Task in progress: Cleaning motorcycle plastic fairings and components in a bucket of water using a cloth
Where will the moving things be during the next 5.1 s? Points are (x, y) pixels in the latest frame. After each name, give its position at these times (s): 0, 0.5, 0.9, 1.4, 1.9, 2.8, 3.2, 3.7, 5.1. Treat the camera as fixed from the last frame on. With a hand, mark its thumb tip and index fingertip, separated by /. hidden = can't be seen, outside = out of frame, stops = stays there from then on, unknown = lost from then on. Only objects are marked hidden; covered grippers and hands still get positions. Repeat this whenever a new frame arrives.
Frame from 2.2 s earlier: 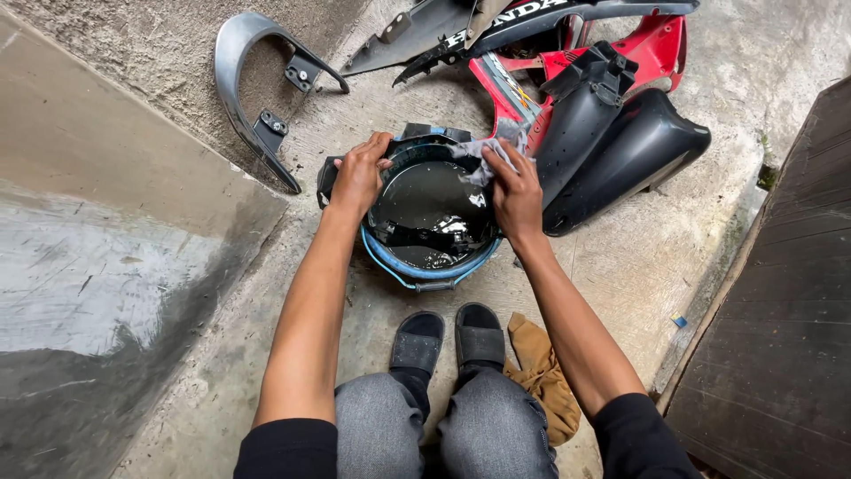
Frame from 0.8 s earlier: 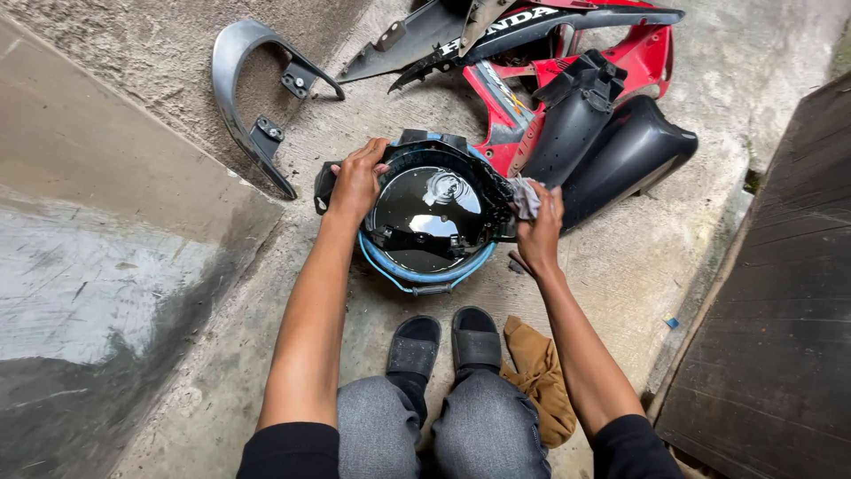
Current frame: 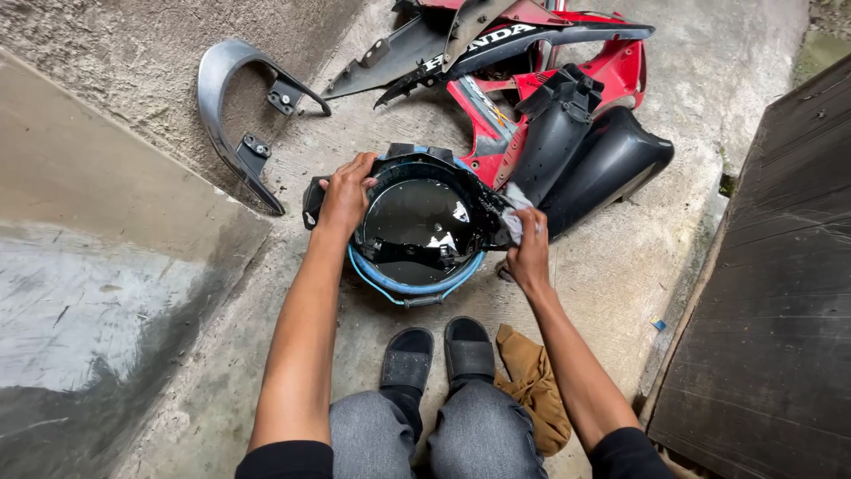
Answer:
light grey cloth: (516, 213) (513, 96) (483, 197) (485, 190) (492, 194) (483, 186) (503, 211) (493, 193) (497, 202)
left hand: (373, 175)/(376, 154) (348, 189)/(376, 153) (374, 176)/(377, 155) (373, 177)/(376, 157) (374, 181)/(377, 158) (373, 184)/(376, 159) (372, 182)/(375, 158) (372, 182)/(376, 156) (363, 182)/(368, 154)
right hand: (520, 248)/(514, 214) (507, 116)/(517, 66) (479, 223)/(472, 193) (482, 217)/(468, 189) (487, 225)/(477, 198) (477, 212)/(463, 196) (500, 229)/(491, 213) (489, 214)/(477, 200) (492, 230)/(483, 214)

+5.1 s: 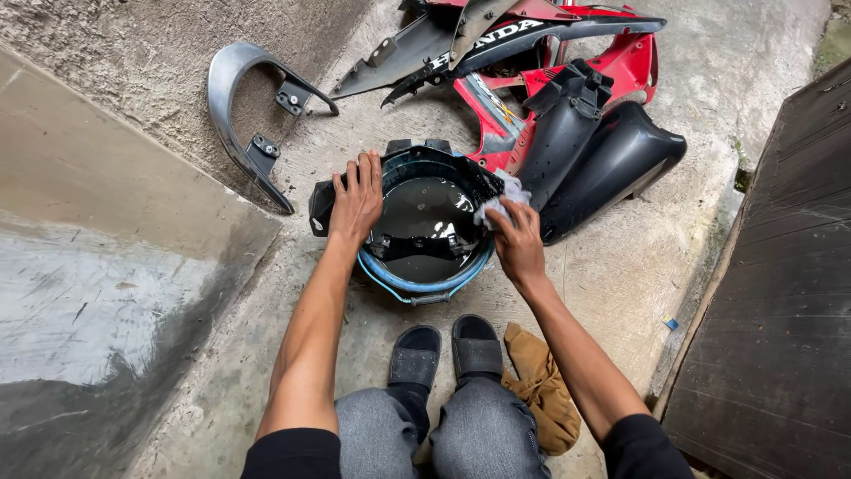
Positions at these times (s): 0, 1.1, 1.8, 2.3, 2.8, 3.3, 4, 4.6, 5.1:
black plastic headlight cowl: (416, 208) (417, 206) (417, 199) (418, 189) (420, 185) (417, 187) (421, 186) (414, 184) (414, 185)
light grey cloth: (503, 201) (498, 197) (486, 226) (485, 221) (485, 216) (480, 226) (466, 216) (470, 204) (467, 212)
left hand: (369, 181)/(373, 154) (398, 248)/(391, 172) (405, 241)/(368, 148) (404, 227)/(371, 130) (417, 234)/(438, 207) (419, 224)/(432, 203) stops
right hand: (498, 229)/(489, 213) (499, 214)/(493, 193) (478, 250)/(473, 231) (472, 244)/(468, 224) (479, 234)/(479, 212) (474, 251)/(469, 233) (449, 240)/(435, 224) (467, 235)/(450, 208) (435, 234)/(423, 218)

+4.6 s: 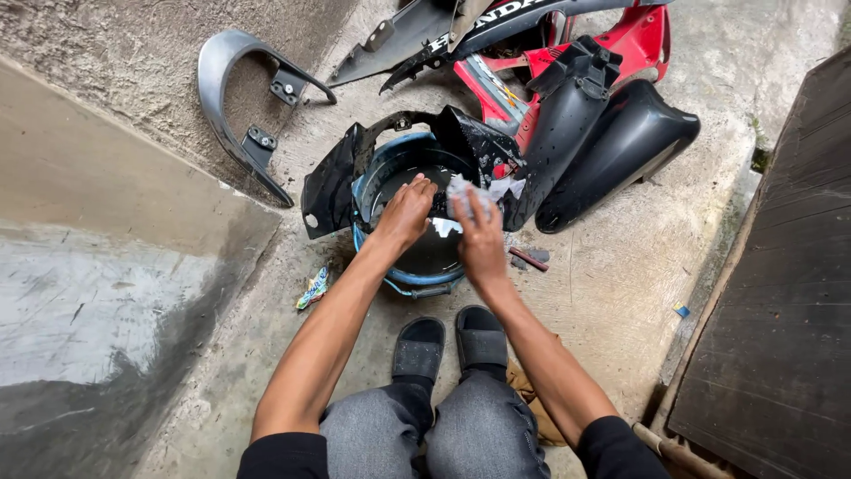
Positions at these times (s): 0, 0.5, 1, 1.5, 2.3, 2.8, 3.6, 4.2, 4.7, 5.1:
black plastic headlight cowl: (415, 176) (414, 176) (415, 175) (409, 176) (407, 190) (421, 185) (418, 195) (413, 191) (413, 183) (407, 186)
light grey cloth: (472, 194) (470, 203) (459, 200) (474, 191) (470, 183) (505, 200) (500, 223) (500, 138) (473, 159) (483, 186)
left hand: (427, 220)/(435, 188) (426, 219)/(435, 191) (421, 221)/(433, 175) (428, 221)/(436, 188) (409, 242)/(418, 215) (427, 235)/(441, 211) (419, 249)/(437, 232) (398, 246)/(419, 227) (397, 219)/(415, 217) (391, 213)/(408, 206)
right hand: (470, 226)/(452, 199) (437, 227)/(423, 210) (443, 226)/(431, 202) (465, 219)/(459, 196) (471, 207)/(460, 182) (495, 216)/(501, 197) (498, 240)/(495, 225) (493, 140)/(502, 129) (491, 185)/(481, 162) (495, 203)/(491, 182)

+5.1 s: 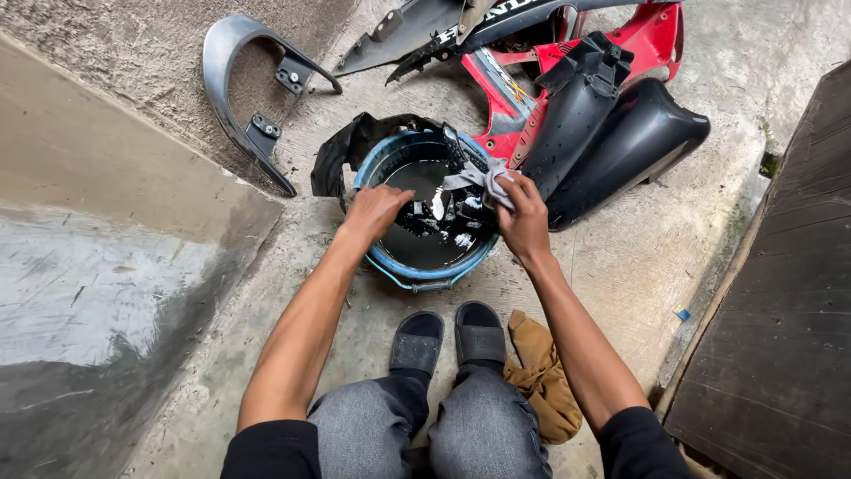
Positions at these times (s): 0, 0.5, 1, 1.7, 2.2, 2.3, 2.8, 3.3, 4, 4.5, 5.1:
black plastic headlight cowl: (410, 181) (417, 178) (419, 180) (390, 155) (409, 132) (428, 146) (448, 204) (451, 211) stops
light grey cloth: (487, 184) (495, 187) (500, 172) (467, 49) (462, 55) (460, 46) (463, 186) (462, 200) (457, 236) (462, 255) (459, 259)
left hand: (393, 207)/(410, 201) (456, 151)/(449, 158) (427, 169)/(426, 161) (417, 216)/(417, 147) (403, 174)/(409, 108) (425, 178)/(423, 109) (436, 223)/(456, 202) (429, 287)/(444, 216) (420, 279)/(437, 205) (426, 280)/(441, 202) (419, 283)/(441, 203)
right hand: (498, 201)/(495, 180) (498, 205)/(500, 184) (505, 185)/(506, 166) (485, 71)/(480, 23) (466, 69)/(476, 37) (463, 53)/(471, 24) (473, 209)/(465, 187) (470, 216)/(465, 198) (458, 268)/(451, 259) (463, 269)/(462, 265) (444, 267)/(446, 265)

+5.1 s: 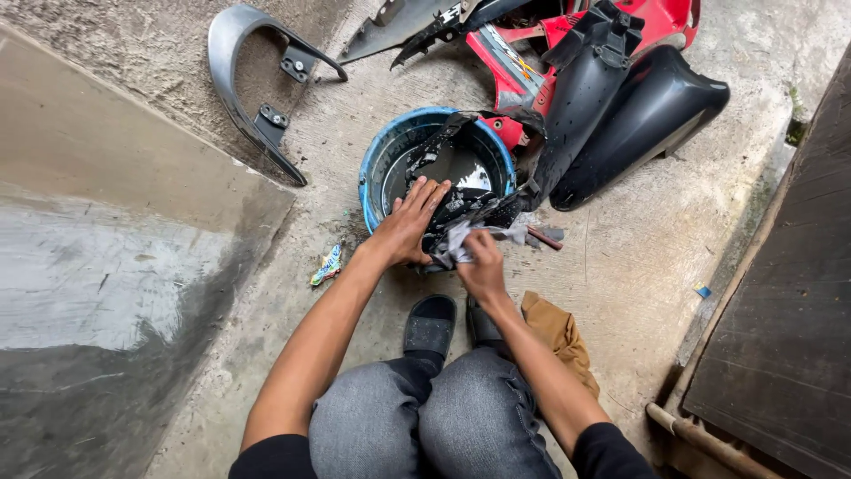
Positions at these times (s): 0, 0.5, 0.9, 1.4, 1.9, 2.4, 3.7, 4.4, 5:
black plastic headlight cowl: (459, 197) (456, 195) (459, 192) (456, 189) (451, 179) (453, 173) (432, 162) stops
light grey cloth: (468, 241) (467, 229) (463, 233) (496, 200) (491, 191) (463, 172) (417, 154) (424, 135) (417, 140)
left hand: (428, 265)/(448, 183) (407, 246)/(444, 182) (432, 265)/(462, 180) (433, 243)/(451, 174) (436, 216)/(441, 170) (417, 194)/(417, 144) (401, 199)/(387, 117) (397, 199)/(380, 110) (407, 201)/(379, 113)
right hand: (453, 249)/(455, 247) (468, 236)/(473, 222) (466, 234)/(470, 225) (491, 208)/(500, 194) (483, 222)/(478, 198) (459, 199)/(448, 189) (434, 188)/(416, 176) (430, 145)/(427, 119) (431, 155)/(424, 151)

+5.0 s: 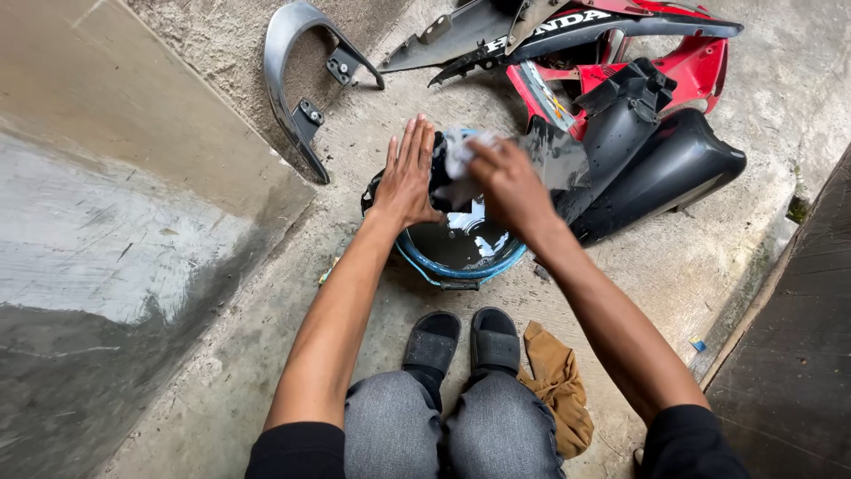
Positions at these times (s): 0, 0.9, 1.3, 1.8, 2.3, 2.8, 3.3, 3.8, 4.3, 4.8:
light grey cloth: (465, 157) (490, 158) (496, 158) (455, 158) (503, 132) (510, 143) (508, 147) (502, 158) (504, 167) (500, 168)
left hand: (439, 214)/(430, 125) (440, 216)/(424, 125) (438, 214)/(425, 126) (431, 211)/(424, 126) (437, 213)/(423, 128) (436, 217)/(453, 146) stops
right hand: (476, 174)/(471, 169) (517, 153)/(500, 136) (528, 149)/(513, 141) (459, 192)/(451, 197) (521, 147)/(504, 139) (515, 165)/(509, 150) (523, 172)/(511, 135) (518, 181)/(508, 166) (523, 185)/(511, 175) (520, 195)/(497, 167)

